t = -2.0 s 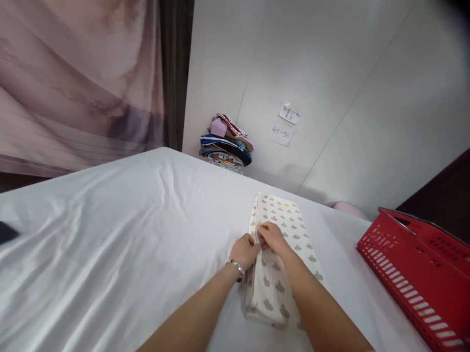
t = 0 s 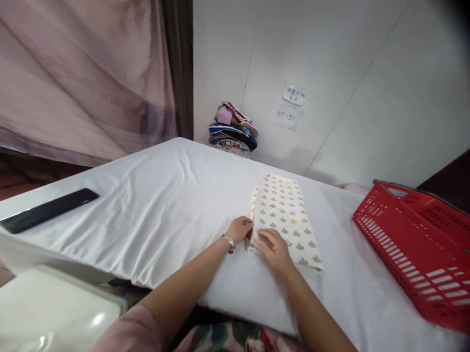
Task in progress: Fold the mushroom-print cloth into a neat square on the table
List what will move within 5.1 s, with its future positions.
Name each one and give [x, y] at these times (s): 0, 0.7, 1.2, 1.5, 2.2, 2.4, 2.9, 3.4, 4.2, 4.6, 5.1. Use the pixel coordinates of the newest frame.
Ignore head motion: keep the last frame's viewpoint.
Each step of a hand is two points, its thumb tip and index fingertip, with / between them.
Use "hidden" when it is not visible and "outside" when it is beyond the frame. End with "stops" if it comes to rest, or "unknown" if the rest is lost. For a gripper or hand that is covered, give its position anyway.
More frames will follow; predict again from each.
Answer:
left hand: [252, 224]/[252, 224] [254, 241]/[252, 234] [253, 238]/[252, 234] [252, 235]/[250, 232] [261, 237]/[261, 239] [264, 239]/[261, 239] [254, 239]/[254, 241] [260, 238]/[253, 243] [251, 242]/[251, 246] stops
right hand: [259, 240]/[257, 234] [267, 240]/[262, 239] [256, 248]/[254, 240] [269, 235]/[270, 242] [265, 239]/[263, 239] [266, 238]/[263, 240] [270, 240]/[267, 242] [262, 246]/[259, 249] [315, 249]/[312, 247] [255, 212]/[256, 217] [257, 212]/[258, 217]

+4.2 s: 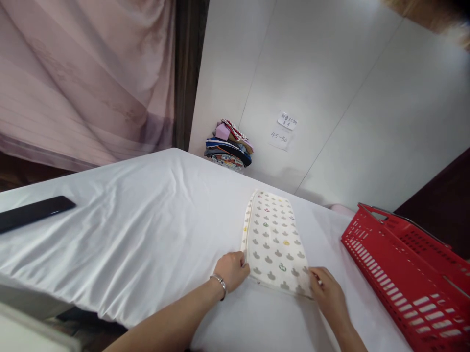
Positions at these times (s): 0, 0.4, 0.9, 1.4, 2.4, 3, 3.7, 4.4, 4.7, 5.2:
left hand: [244, 265]/[243, 271] [244, 265]/[242, 270] [244, 267]/[242, 272] [247, 252]/[240, 258] [247, 231]/[248, 234] [250, 232]/[248, 236] [249, 235]/[247, 237] [250, 234]/[249, 237] [248, 228]/[249, 230] [249, 229]/[250, 232]
right hand: [310, 275]/[306, 272] [249, 232]/[250, 237] [250, 232]/[252, 236] [253, 232]/[254, 236] [256, 235]/[253, 234] [254, 233]/[252, 226] [264, 235]/[263, 226] [250, 225]/[252, 229] [255, 228]/[253, 229] [255, 228]/[253, 228]

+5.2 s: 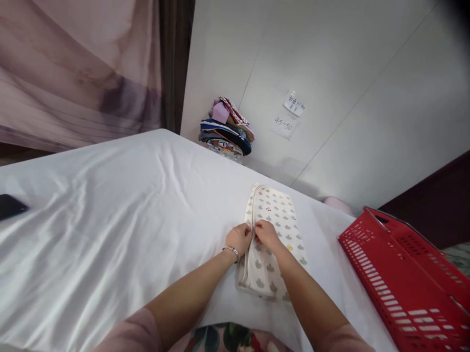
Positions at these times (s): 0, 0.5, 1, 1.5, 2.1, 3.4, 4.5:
right hand: [255, 230]/[253, 230] [256, 229]/[253, 231] [261, 228]/[259, 230] [257, 230]/[255, 231] [256, 232]/[251, 233] [256, 207]/[256, 211] [253, 211]/[252, 212]

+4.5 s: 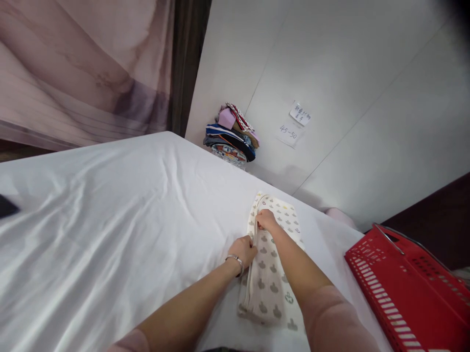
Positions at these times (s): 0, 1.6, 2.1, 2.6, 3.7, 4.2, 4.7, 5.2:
left hand: [251, 247]/[252, 249] [252, 247]/[253, 248] [253, 240]/[253, 244] [258, 224]/[254, 226] [256, 223]/[256, 229] [251, 223]/[251, 224] [254, 223]/[254, 224] [256, 224]/[253, 224]

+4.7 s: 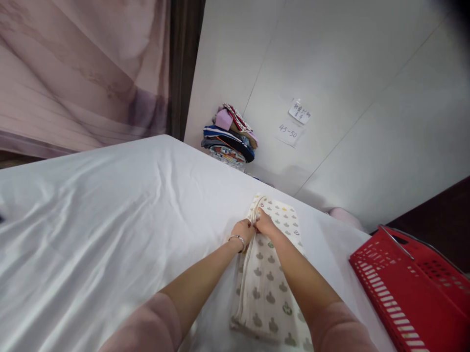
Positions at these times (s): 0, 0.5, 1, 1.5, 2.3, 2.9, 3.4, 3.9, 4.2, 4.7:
right hand: [253, 225]/[252, 212] [259, 223]/[253, 217] [260, 212]/[257, 211] [256, 207]/[254, 210] [258, 205]/[256, 206] [258, 205]/[256, 204] [257, 228]/[254, 222] [256, 214]/[254, 218] stops

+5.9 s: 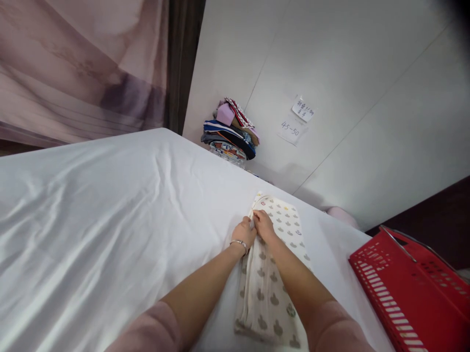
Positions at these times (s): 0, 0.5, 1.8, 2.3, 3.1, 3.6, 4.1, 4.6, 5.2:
left hand: [252, 228]/[250, 221] [250, 228]/[250, 225] [252, 226]/[249, 224] [253, 228]/[249, 231] [250, 244]/[251, 252] [249, 249]/[250, 249] stops
right hand: [256, 217]/[250, 214] [267, 296]/[261, 276] [312, 301]/[310, 287] [313, 301]/[312, 287] [281, 274]/[275, 266] [254, 248]/[254, 252] stops

